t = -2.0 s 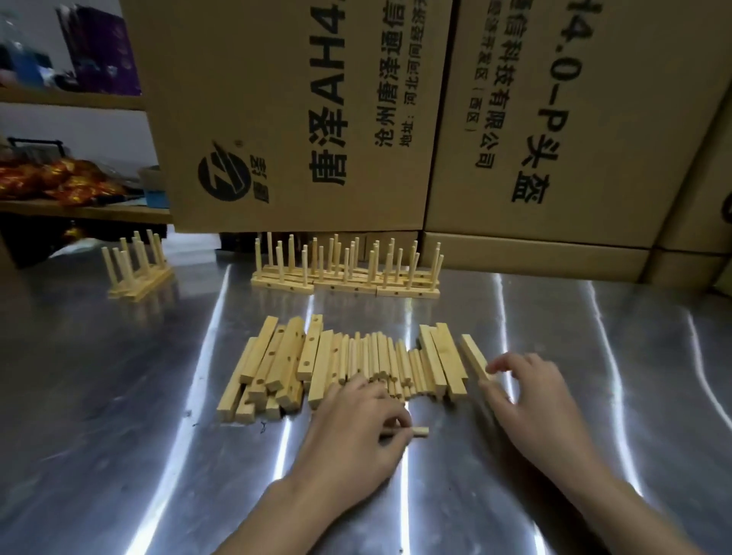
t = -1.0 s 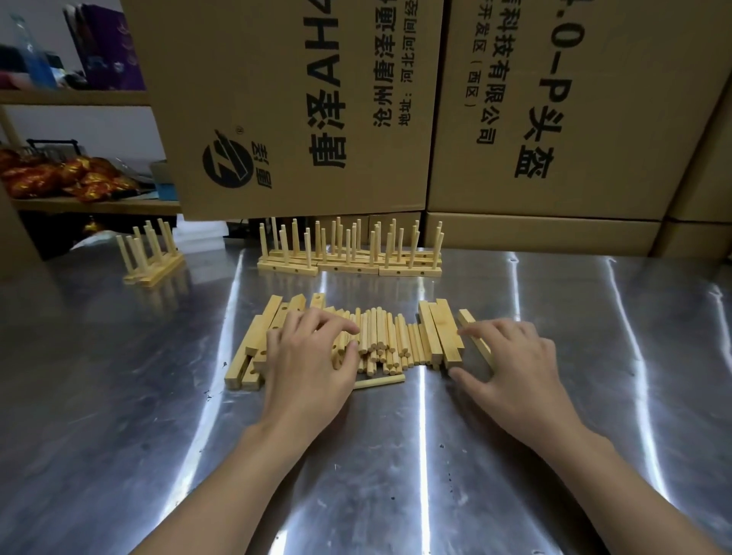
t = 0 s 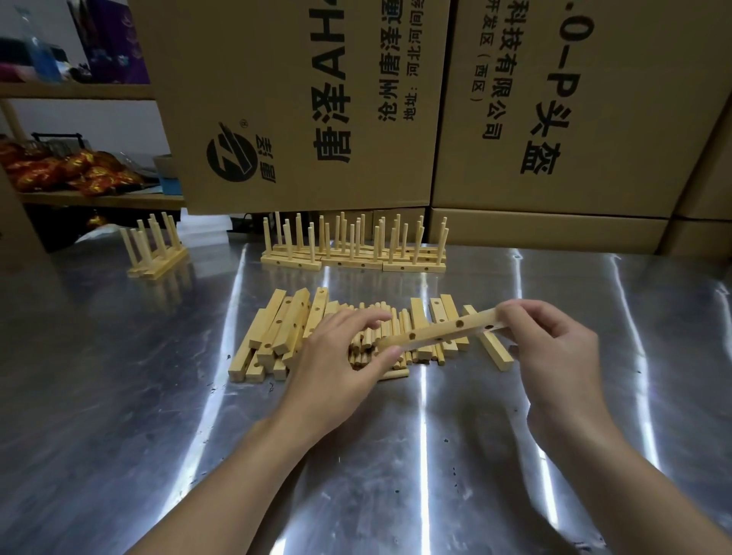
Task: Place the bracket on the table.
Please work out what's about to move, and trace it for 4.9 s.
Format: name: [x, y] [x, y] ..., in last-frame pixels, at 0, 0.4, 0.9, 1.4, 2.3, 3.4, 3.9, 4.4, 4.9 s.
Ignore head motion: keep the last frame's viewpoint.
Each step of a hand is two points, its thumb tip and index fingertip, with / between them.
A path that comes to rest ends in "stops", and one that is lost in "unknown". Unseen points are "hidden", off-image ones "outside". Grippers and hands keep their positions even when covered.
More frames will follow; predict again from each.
wooden bar with three holes: [440, 331] [413, 340] [403, 397] [400, 395] [396, 395] [396, 395] [396, 395] [396, 395] [359, 370]
round wooden dowel: hidden hidden hidden hidden [438, 345] [423, 332] [422, 335] [433, 344] [444, 314]
left hand: [397, 347]/[393, 317] [364, 325]/[369, 347] [377, 368]/[361, 376] [374, 367]/[368, 357] [378, 359]/[369, 360] [386, 350]/[387, 340] [387, 348]/[384, 337] [381, 406]/[364, 374] [367, 317]/[378, 324]
right hand: [507, 316]/[493, 309] [449, 347]/[456, 329] [436, 405]/[446, 387] [426, 374]/[434, 347] [446, 370]/[440, 357] [464, 326]/[459, 321] [454, 331]/[451, 323] [463, 320]/[453, 322] [472, 322]/[470, 316]

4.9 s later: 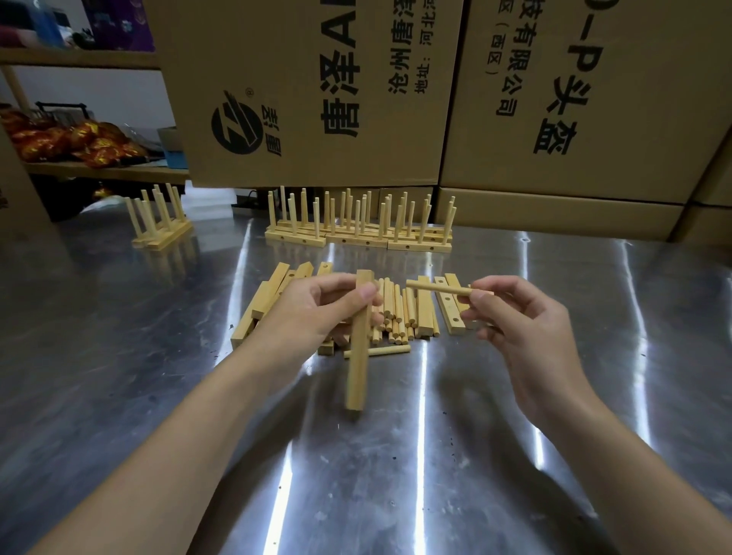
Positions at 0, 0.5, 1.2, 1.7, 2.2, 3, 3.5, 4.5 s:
wooden bar with three holes: [360, 340] [361, 339] [356, 336] [370, 359] [367, 356] [370, 347] stops
round wooden dowel: [448, 288] [427, 291] [420, 297] [471, 299] [434, 328] [423, 316] [458, 307] [435, 320]
left hand: [370, 288]/[381, 295] [364, 293]/[391, 287] [372, 296]/[389, 283] [392, 317]/[411, 307] [390, 313]/[413, 315] [401, 312]/[417, 290] [375, 297]/[398, 297] [384, 301]/[406, 308]
right hand: [476, 297]/[474, 291] [452, 300]/[454, 288] [450, 298]/[447, 316] [468, 291]/[475, 296] [425, 322]/[423, 336] [429, 309]/[423, 349] [438, 302]/[441, 310] [432, 320]/[424, 316]

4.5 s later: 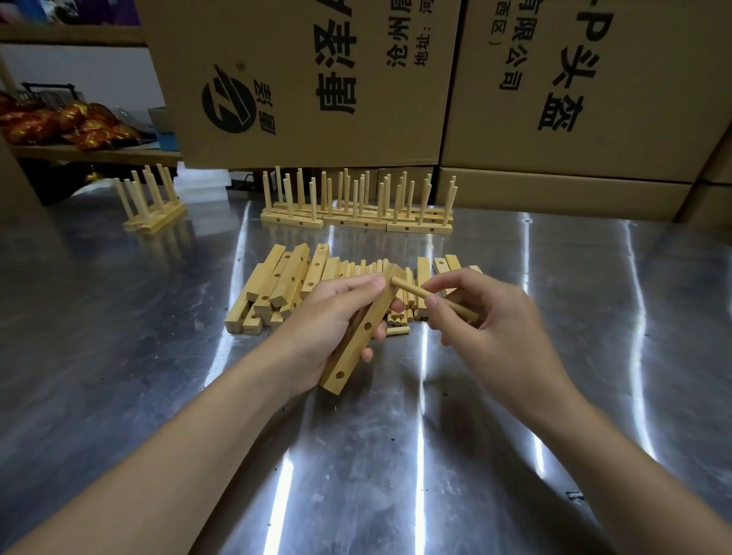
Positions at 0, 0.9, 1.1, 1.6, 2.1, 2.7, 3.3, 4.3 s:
wooden bar with three holes: [363, 327] [380, 311] [381, 311] [380, 305] [386, 297] [389, 305] [380, 292] [412, 300]
round wooden dowel: [435, 299] [419, 298] [418, 302] [414, 301] [420, 294] [419, 304] [439, 301] [425, 310]
left hand: [382, 281]/[405, 288] [396, 290]/[410, 263] [399, 299]/[411, 268] [395, 287]/[413, 263] [402, 283]/[414, 255] [400, 294]/[412, 260] [388, 278]/[405, 257] [411, 300]/[415, 329]
right hand: [432, 299]/[424, 295] [428, 294]/[422, 330] [429, 294]/[419, 333] [421, 297]/[416, 321] [428, 288]/[412, 325] [429, 301]/[419, 334] [478, 259]/[437, 293] [431, 300]/[424, 338]

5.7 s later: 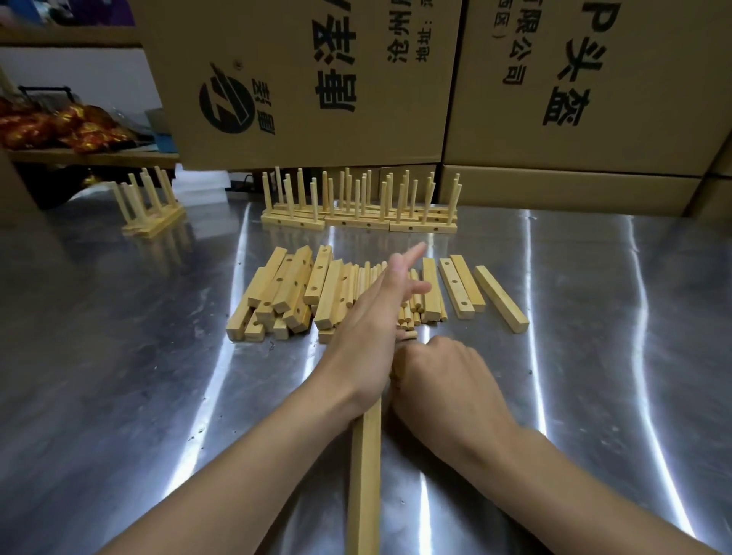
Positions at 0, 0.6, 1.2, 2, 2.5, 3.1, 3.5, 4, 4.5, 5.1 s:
wooden bar with three holes: [366, 458] [389, 424] [380, 464] [392, 456] [381, 347] [348, 312] [347, 310] [352, 312] [368, 319] [365, 320]
round wooden dowel: hidden [421, 356] [397, 400] [405, 385] [440, 296] [361, 230] [362, 232] [369, 230] [420, 251] [423, 265]
round wooden dowel: hidden hidden hidden hidden hidden [446, 326] [456, 305] [418, 313] [428, 303] [423, 317]
left hand: [396, 250]/[431, 234] [389, 258]/[433, 272] [401, 296]/[450, 348] [390, 282]/[436, 319] [393, 292]/[390, 277] [348, 267]/[365, 287] [348, 267]/[365, 290] [355, 268]/[373, 290] [376, 273]/[388, 274] [374, 271]/[384, 260]
right hand: [405, 394]/[399, 389] [425, 366]/[435, 379] [416, 448]/[408, 429] [404, 393]/[399, 393] [454, 325]/[467, 303] [434, 329]/[450, 324] [453, 294]/[451, 302] [421, 309]/[405, 293] [430, 310]/[434, 304] [425, 322]/[427, 316]

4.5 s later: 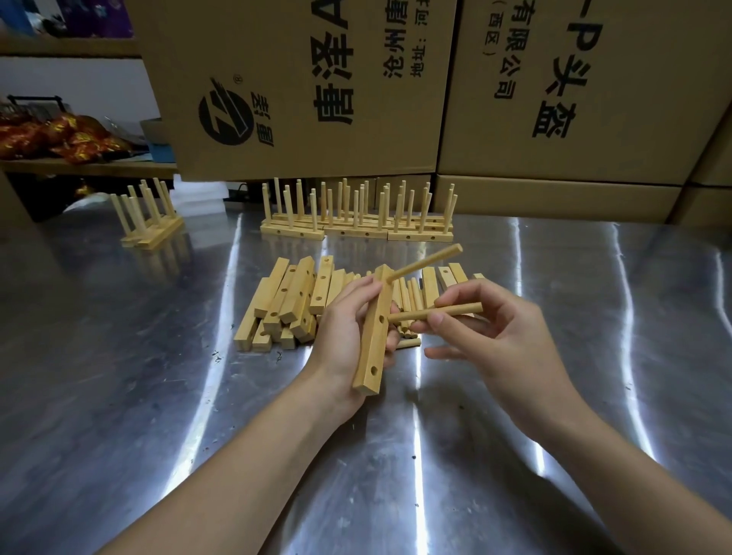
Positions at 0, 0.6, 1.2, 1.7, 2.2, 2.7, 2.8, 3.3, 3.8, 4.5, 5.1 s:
wooden bar with three holes: [375, 328] [372, 329] [381, 335] [396, 354] [404, 355] [397, 368] [403, 377] [410, 392] [417, 384] [410, 383] [406, 392]
round wooden dowel: [424, 262] [428, 276] [439, 298] [452, 318] [448, 314] [444, 320] [439, 322] [439, 328] [448, 323] [456, 314] [449, 317]
round wooden dowel: [435, 312] [429, 326] [404, 335] [417, 356] [417, 357] [417, 365] [422, 373] [420, 383] [431, 377] [427, 373] [413, 372]
left hand: [382, 283]/[394, 284] [380, 282]/[389, 270] [388, 286]/[403, 276] [406, 284]/[428, 281] [407, 291]/[427, 289] [391, 283]/[423, 302] [391, 281]/[433, 309] [383, 286]/[471, 356] [391, 280]/[463, 345] [405, 275]/[465, 352] [415, 276]/[458, 337]
right hand: [436, 319]/[440, 313] [431, 330]/[433, 325] [417, 337]/[415, 360] [409, 378]/[425, 378] [427, 371]/[424, 363] [408, 379]/[428, 389] [410, 386]/[421, 388] [411, 390]/[399, 385] [410, 392]/[398, 358] [425, 391]/[431, 401] [429, 401]/[428, 394]

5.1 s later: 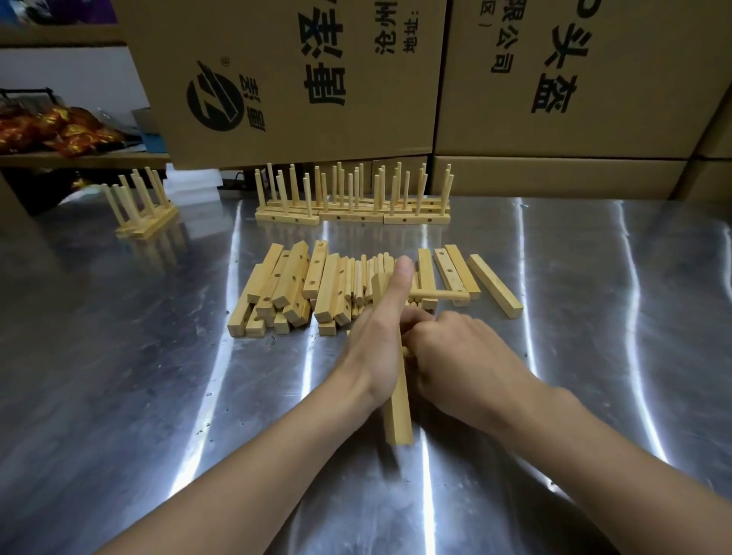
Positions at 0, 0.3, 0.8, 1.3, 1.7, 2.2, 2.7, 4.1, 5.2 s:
wooden bar with three holes: [397, 372] [395, 379] [382, 307] [369, 293] [326, 285] [329, 282] [332, 281] [350, 296] [371, 316]
round wooden dowel: [439, 295] [444, 308] [424, 245] [417, 252] [324, 208] [326, 205] [347, 205] [393, 242] [406, 259]
round wooden dowel: [406, 352] [410, 358] [424, 295] [401, 306] [339, 245] [337, 243] [356, 245] [398, 288] [418, 305]
round wooden dowel: [393, 320] [393, 320] [393, 320] [393, 320] [393, 320] [380, 350] [375, 307] [388, 345] [404, 363]
left hand: [403, 255]/[449, 316] [410, 260]/[452, 326] [369, 261]/[392, 297] [354, 258]/[374, 298] [297, 254]/[338, 271] [312, 253]/[346, 269] [318, 246]/[348, 269] [342, 248]/[366, 285] [350, 266]/[385, 306]
right hand: [423, 381]/[421, 374] [424, 381]/[418, 376] [419, 305]/[443, 303] [417, 302]/[413, 315] [422, 314]/[411, 290] [405, 342]/[406, 342] [410, 322]/[415, 312] [398, 336]/[402, 352] [420, 391]/[429, 386]

